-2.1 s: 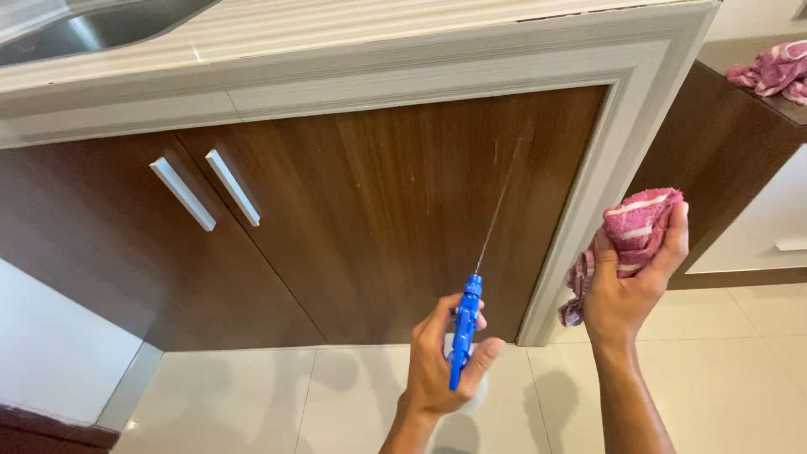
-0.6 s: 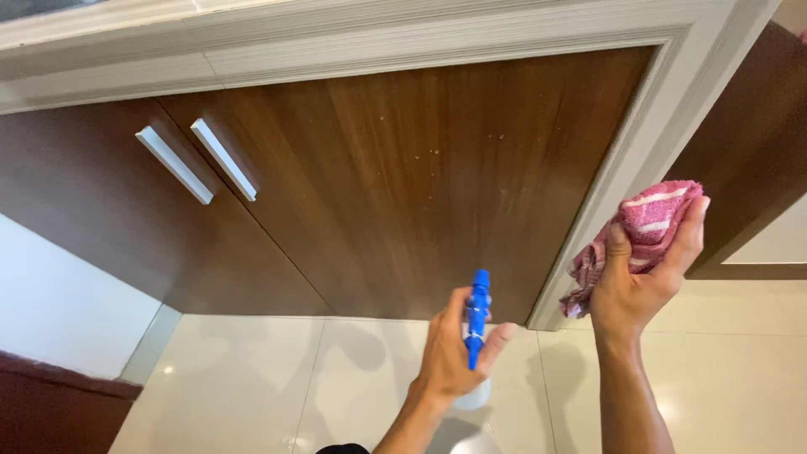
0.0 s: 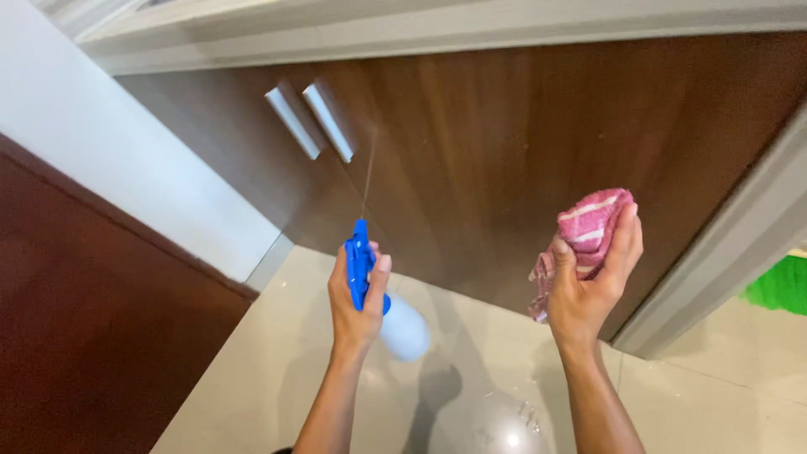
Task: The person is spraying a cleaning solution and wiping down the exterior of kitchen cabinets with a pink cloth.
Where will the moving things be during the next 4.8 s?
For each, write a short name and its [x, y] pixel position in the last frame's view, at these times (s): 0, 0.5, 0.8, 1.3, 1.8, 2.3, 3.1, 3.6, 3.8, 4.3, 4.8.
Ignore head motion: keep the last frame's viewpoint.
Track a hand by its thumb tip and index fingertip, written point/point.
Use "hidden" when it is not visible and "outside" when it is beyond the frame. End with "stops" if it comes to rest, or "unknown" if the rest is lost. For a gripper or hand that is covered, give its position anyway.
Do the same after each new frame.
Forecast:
spray bottle with blue trigger: [381, 300] [371, 282] [365, 285] [364, 277] [354, 273] [357, 277] [379, 285] [396, 292] [400, 295] [406, 299] [411, 298]
pink striped cloth: [586, 240] [506, 235] [452, 218] [365, 137] [387, 136] [434, 125] [551, 107] [640, 82] [664, 96] [689, 72] [701, 88]
left hand: [385, 258]/[374, 249] [392, 257]/[372, 238] [387, 268]/[368, 245] [378, 266]/[371, 245] [369, 261]/[358, 242] [372, 261]/[362, 242] [397, 272]/[387, 246] [415, 276]/[403, 248] [418, 282]/[407, 252] [424, 285]/[412, 253] [430, 288]/[420, 256]
right hand: [564, 240]/[636, 207] [493, 245]/[531, 205] [450, 235]/[463, 195] [368, 156]/[349, 123] [376, 143]/[343, 119] [412, 129]/[411, 102] [534, 111]/[518, 72] [597, 86]/[640, 49] [636, 78]/[718, 51] [631, 97]/[723, 36] [649, 89]/[770, 76]

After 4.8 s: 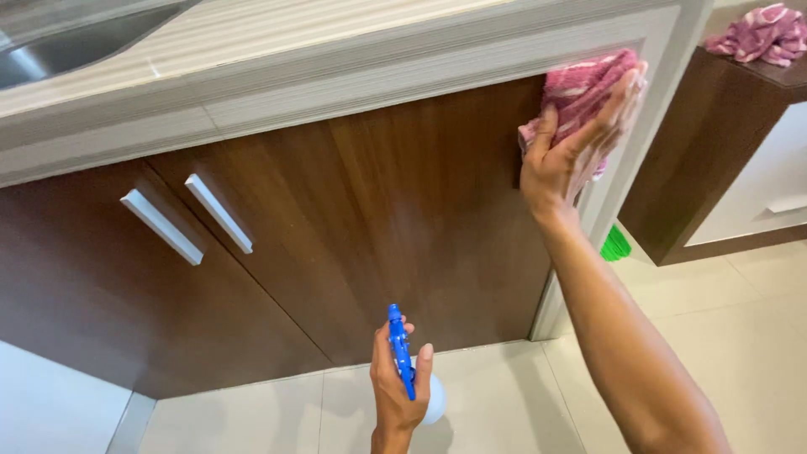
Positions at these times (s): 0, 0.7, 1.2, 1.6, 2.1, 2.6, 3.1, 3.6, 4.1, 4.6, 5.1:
spray bottle with blue trigger: [409, 368] [385, 371] [326, 384] [266, 400] [231, 406] [224, 410] [239, 409] [268, 394] [359, 371] [420, 386] [459, 413]
pink striped cloth: [583, 107] [499, 143] [425, 163] [307, 185] [313, 202] [329, 219] [331, 224] [350, 231] [366, 220] [420, 219] [467, 243]
left hand: [425, 347]/[397, 319] [410, 345]/[383, 320] [369, 351]/[342, 327] [332, 355]/[305, 338] [314, 355]/[285, 340] [308, 355]/[279, 342] [315, 353]/[285, 340] [337, 347]/[306, 332] [406, 359]/[363, 339] [444, 376]/[404, 366] [443, 412]/[411, 379]
right hand: [544, 115]/[625, 91] [463, 152]/[515, 123] [394, 167]/[426, 142] [287, 205]/[262, 172] [293, 220]/[269, 196] [327, 243]/[287, 227] [327, 251]/[284, 235] [346, 254]/[300, 240] [347, 260]/[322, 227] [415, 251]/[398, 210] [469, 240]/[496, 193]

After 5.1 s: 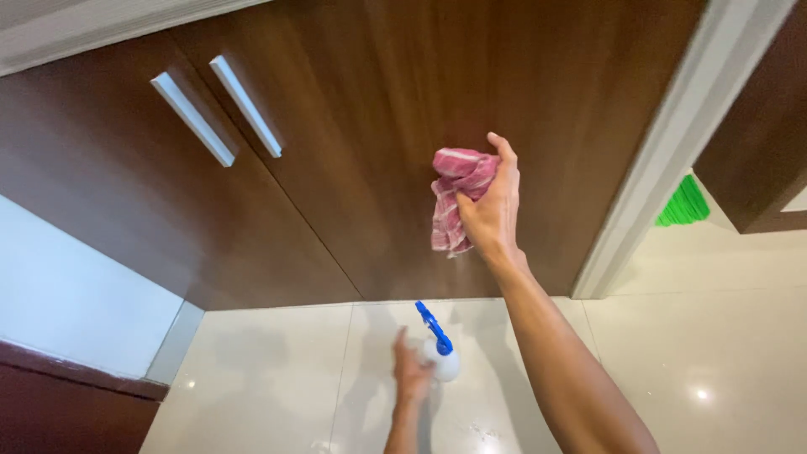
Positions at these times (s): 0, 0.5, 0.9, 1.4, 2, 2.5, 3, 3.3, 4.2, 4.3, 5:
pink striped cloth: [460, 192] [496, 183] [442, 143] [397, 118] [430, 112] [456, 112] [493, 136] [496, 184] [577, 44] [589, 103] [397, 182]
left hand: [433, 364]/[408, 328] [498, 185]/[482, 137] [478, 160]/[428, 111] [441, 117]/[397, 81] [471, 120]/[446, 80] [491, 122]/[476, 84] [533, 136]/[532, 101] [520, 194]/[544, 173] [633, 54]/outside [636, 121]/[653, 72] [433, 193]/[440, 169]
right hand: [465, 189]/[498, 136] [487, 173]/[511, 149] [467, 153]/[460, 122] [469, 160]/[476, 105] [528, 214]/[593, 147] [542, 213]/[607, 148] [553, 210]/[649, 148] [560, 212]/[648, 147] [563, 213]/[646, 147] [563, 216]/[642, 151] [468, 216]/[517, 151]

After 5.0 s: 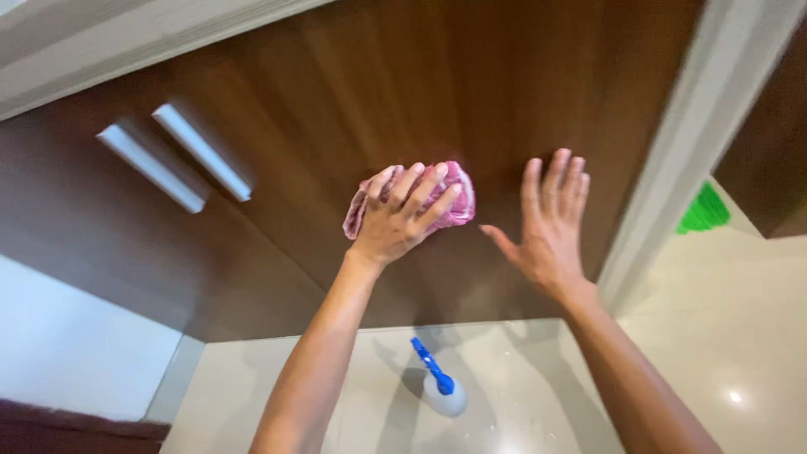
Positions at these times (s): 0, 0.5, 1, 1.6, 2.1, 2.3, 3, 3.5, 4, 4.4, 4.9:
pink striped cloth: [414, 199] [276, 200] [275, 230] [367, 242] [377, 243] [312, 217] [319, 227] [391, 225] [467, 179] [507, 168] [553, 140]
left hand: [451, 210]/[460, 185] [319, 201]/[265, 187] [293, 222]/[245, 224] [403, 247]/[376, 228] [412, 249]/[388, 230] [346, 216]/[294, 207] [354, 224]/[305, 214] [423, 223]/[397, 207] [498, 209]/[466, 150] [458, 214]/[474, 162] [427, 200]/[401, 163]
right hand: [487, 232]/[541, 164] [432, 239]/[463, 171] [414, 235]/[442, 170] [437, 232]/[461, 170] [442, 234]/[456, 174] [435, 233]/[454, 173] [430, 232]/[449, 176] [449, 226]/[461, 185] [469, 263]/[487, 225] [476, 197]/[554, 172] [497, 156]/[594, 143]

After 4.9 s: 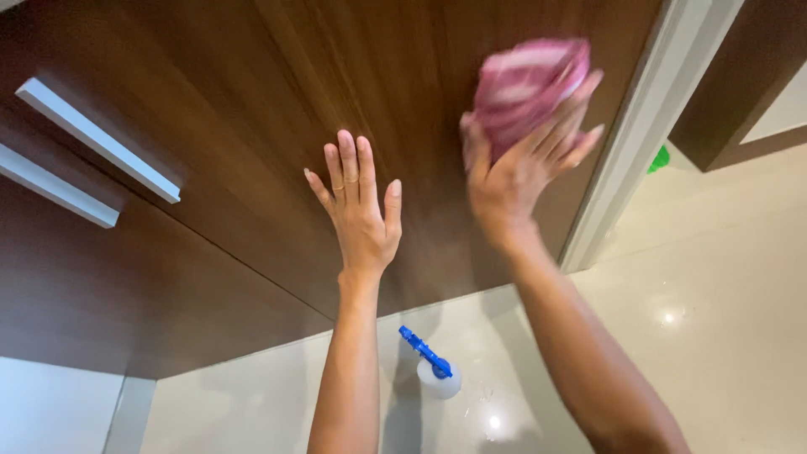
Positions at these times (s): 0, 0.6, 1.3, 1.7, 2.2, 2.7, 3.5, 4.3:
pink striped cloth: [530, 98] [536, 134] [564, 155] [546, 148] [565, 125] [527, 134] [533, 222] [499, 229]
left hand: [396, 184]/[361, 144] [399, 189]/[369, 149] [397, 190]/[364, 150] [401, 189]/[370, 149] [399, 191]/[369, 149] [393, 197]/[369, 153] [410, 200]/[375, 162] [404, 204]/[378, 166]
right hand: [468, 124]/[576, 97] [490, 159]/[546, 131] [535, 155]/[594, 138] [507, 160]/[565, 137] [527, 130]/[598, 108] [484, 155]/[539, 126] [537, 202]/[573, 207] [494, 214]/[537, 234]

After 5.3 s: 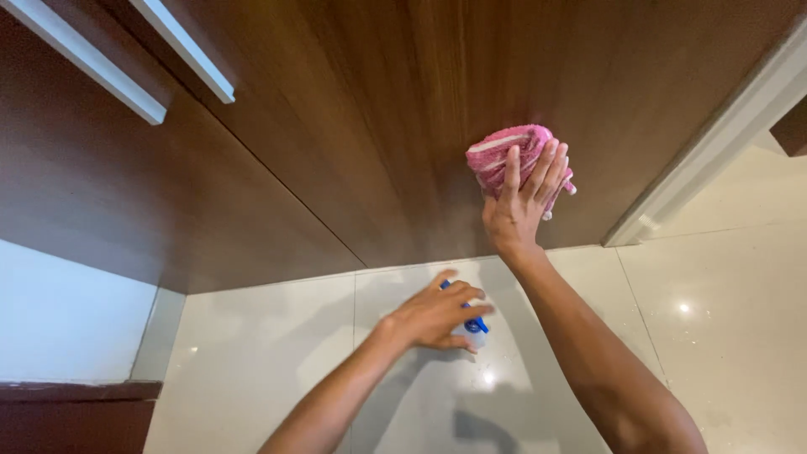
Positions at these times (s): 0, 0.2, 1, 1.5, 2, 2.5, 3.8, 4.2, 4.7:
spray bottle with blue trigger: [472, 328] [469, 327] [397, 348] [337, 337] stops
pink striped cloth: [514, 161] [516, 163] [461, 189] [438, 125] [424, 103] [420, 198] [375, 205] [364, 212] [388, 234]
left hand: [477, 341]/[487, 304] [465, 318]/[470, 316] [401, 341]/[396, 322] [409, 192]/[402, 167] [448, 157]/[391, 95] [445, 211]/[466, 196] [384, 195]/[338, 204] [340, 207]/[321, 224] [354, 240]/[370, 228]
right hand: [492, 179]/[515, 148] [489, 180]/[518, 147] [427, 194]/[464, 170] [411, 156]/[431, 109] [467, 155]/[480, 88] [555, 126]/[586, 79] [502, 149]/[548, 112] [475, 204]/[520, 169] [487, 216]/[522, 167]

